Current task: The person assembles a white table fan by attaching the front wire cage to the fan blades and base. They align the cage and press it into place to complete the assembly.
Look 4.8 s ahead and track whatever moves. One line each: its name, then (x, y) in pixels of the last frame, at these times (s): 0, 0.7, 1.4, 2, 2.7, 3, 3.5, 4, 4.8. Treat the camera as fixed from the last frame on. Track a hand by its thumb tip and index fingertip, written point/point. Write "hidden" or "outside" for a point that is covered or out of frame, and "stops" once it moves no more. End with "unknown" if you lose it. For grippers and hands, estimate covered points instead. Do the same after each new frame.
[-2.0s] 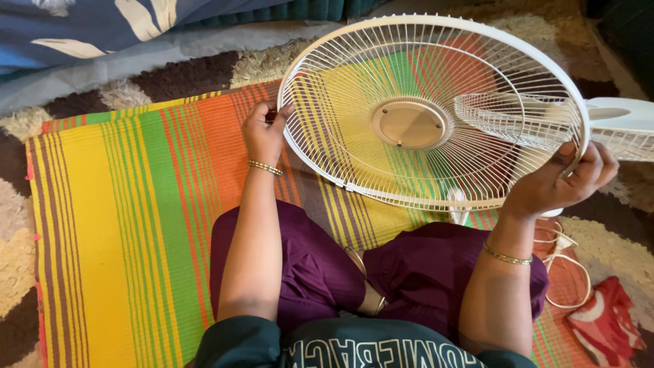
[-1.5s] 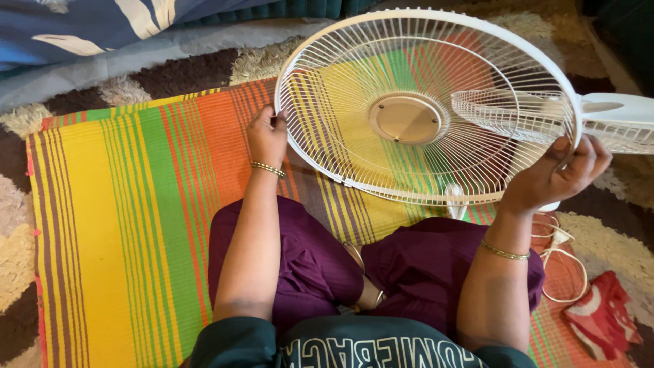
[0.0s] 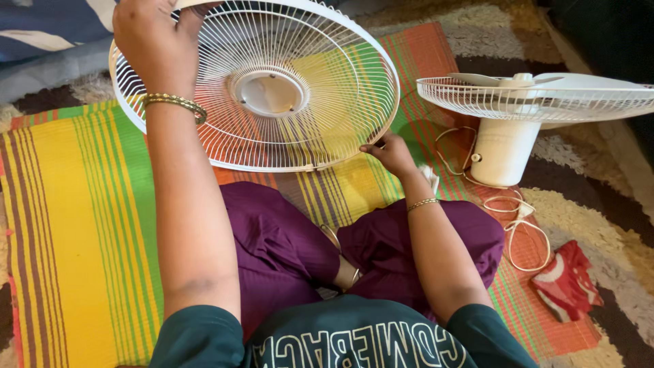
white round wire front fan cage: (268, 90) (276, 90) (326, 101) (346, 100) (344, 101) (350, 98) (345, 103) (337, 108) (348, 105)
left hand: (209, 6)/outside (223, 13)/outside (369, 52)/(367, 22) (386, 57)/(381, 20) (361, 43)/(355, 12) (307, 17)/outside (286, 27)/(278, 10) (275, 50)/(268, 27) (218, 94)/(230, 100)
right hand: (363, 149)/(370, 143) (364, 149)/(376, 149) (455, 119)/(461, 96) (468, 113)/(471, 98) (466, 113)/(474, 101) (474, 112)/(480, 100) (486, 114)/(486, 101) (484, 114)/(481, 105) (485, 116)/(492, 114)

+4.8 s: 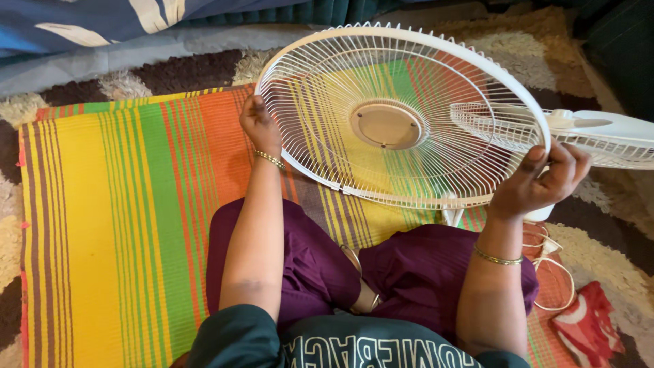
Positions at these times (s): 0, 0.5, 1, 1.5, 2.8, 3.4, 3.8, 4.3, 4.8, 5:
white round wire front fan cage: (392, 123) (395, 123) (402, 122) (371, 101) (351, 136) stops
left hand: (258, 99)/(267, 106) (257, 100)/(268, 108) (265, 102)/(268, 102) (236, 103)/(244, 104) (275, 131)/(270, 128) (274, 157)/(261, 148) (269, 156)/(259, 149) (271, 150)/(265, 149) (267, 141)/(266, 141) (269, 134)/(267, 131)
right hand: (540, 148)/(543, 146) (553, 144)/(550, 145) (546, 141)/(558, 135) (465, 150)/(471, 147) (432, 162)/(430, 164) (441, 157)/(441, 162) (441, 159)/(441, 161) (440, 159)/(439, 160) (435, 165)/(440, 168) (433, 165)/(437, 167)

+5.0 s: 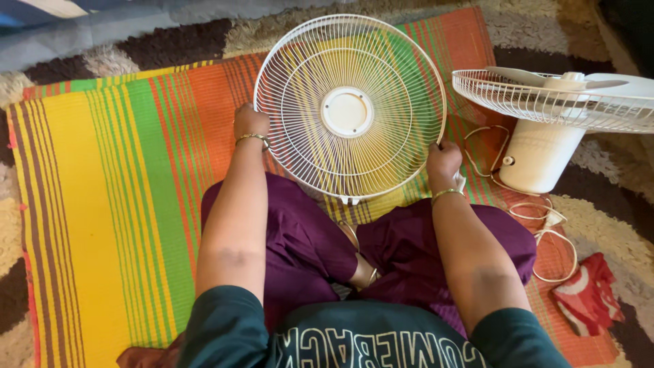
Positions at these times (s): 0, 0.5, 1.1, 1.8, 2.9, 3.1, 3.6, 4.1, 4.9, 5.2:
white round wire front fan cage: (347, 111) (347, 123) (346, 147) stops
left hand: (260, 114)/(257, 112) (269, 85)/(271, 93) (272, 83)/(266, 97) (269, 91)/(265, 93) (265, 94)/(263, 91) (263, 100)/(262, 94) (260, 99)/(260, 96) (260, 99)/(261, 95) (258, 99)/(257, 93) (254, 108)/(256, 107)
right hand: (432, 144)/(436, 146) (430, 151)/(437, 151) (434, 145)/(437, 145) (435, 139)/(437, 137) (435, 136)/(439, 131) (434, 137)/(437, 133) (434, 133)/(439, 130) (435, 133)/(439, 129) (433, 134)/(439, 130) (435, 136)/(435, 134)

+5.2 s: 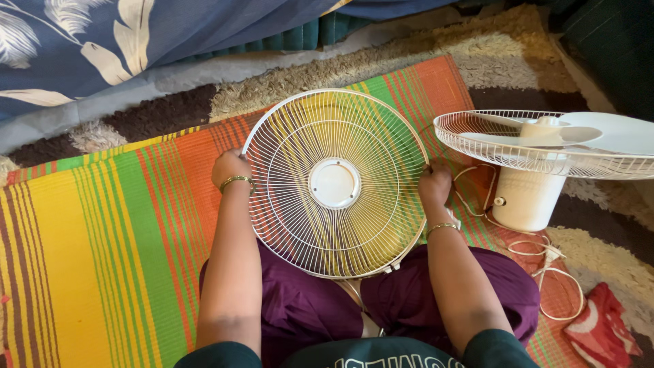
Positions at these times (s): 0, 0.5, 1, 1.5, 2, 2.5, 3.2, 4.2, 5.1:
white round wire front fan cage: (335, 183) (341, 168) (345, 161) (344, 161) (344, 164) (342, 159) (341, 165) (341, 164) (342, 175)
left hand: (242, 155)/(244, 153) (251, 169)/(250, 166) (255, 171)/(257, 169) (257, 171)/(258, 175) (255, 168)/(255, 168) (262, 176)/(250, 170) (278, 168)/(254, 154) (396, 177)/(392, 176) (255, 147)/(254, 146)
right hand: (427, 167)/(427, 165) (435, 172)/(438, 169) (440, 173)/(442, 173) (440, 174)/(442, 172) (438, 172)/(438, 174) (440, 169)/(439, 165) (430, 188)/(438, 188) (425, 205)/(435, 199) (389, 93)/(395, 93)

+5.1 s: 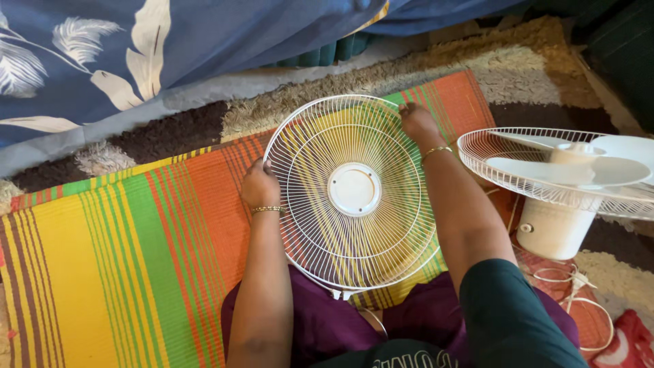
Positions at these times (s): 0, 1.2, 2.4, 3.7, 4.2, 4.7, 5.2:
white round wire front fan cage: (354, 189) (355, 190) (355, 197) (351, 187) (359, 173) stops
left hand: (266, 162)/(265, 161) (262, 166)/(263, 162) (264, 172)/(263, 172) (261, 201)/(260, 201) (294, 227)/(285, 223) (298, 228)/(278, 217) (307, 220)/(317, 228)
right hand: (401, 106)/(406, 105) (411, 108)/(414, 124) (420, 135)/(430, 128) (450, 192)/(454, 193) (452, 193)/(459, 185) (443, 199)/(450, 194) (444, 205)/(449, 197)

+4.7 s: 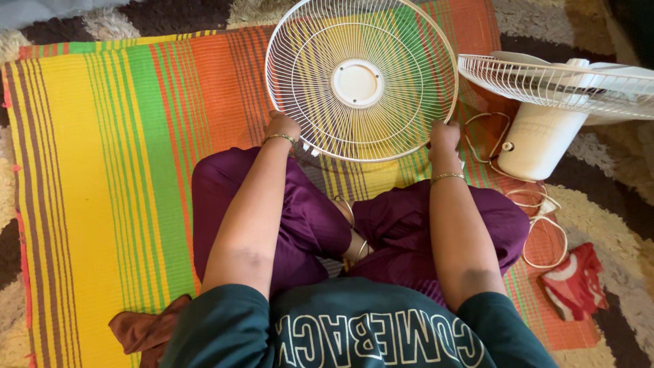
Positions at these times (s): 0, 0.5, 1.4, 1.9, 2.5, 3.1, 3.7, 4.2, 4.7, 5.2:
white round wire front fan cage: (358, 83) (360, 80) (360, 76) (353, 72) (350, 70) (352, 66) (361, 78) (360, 77) (360, 78) (352, 75)
left hand: (290, 124)/(272, 113) (299, 116)/(308, 127) (306, 124)/(295, 121) (296, 109)/(272, 99) (351, 148)/(351, 143) (355, 144)/(356, 144) (277, 76)/(275, 84) (275, 73)/(276, 83) (276, 81)/(265, 76) (276, 111)/(264, 103)
right hand: (434, 121)/(442, 119) (433, 128)/(440, 123) (429, 129)/(435, 127) (418, 122)/(414, 135) (416, 122)/(423, 141) (384, 148)/(382, 144) (371, 131)/(376, 110) (346, 161)/(351, 124) (346, 162)/(352, 124) (341, 153)/(340, 135)

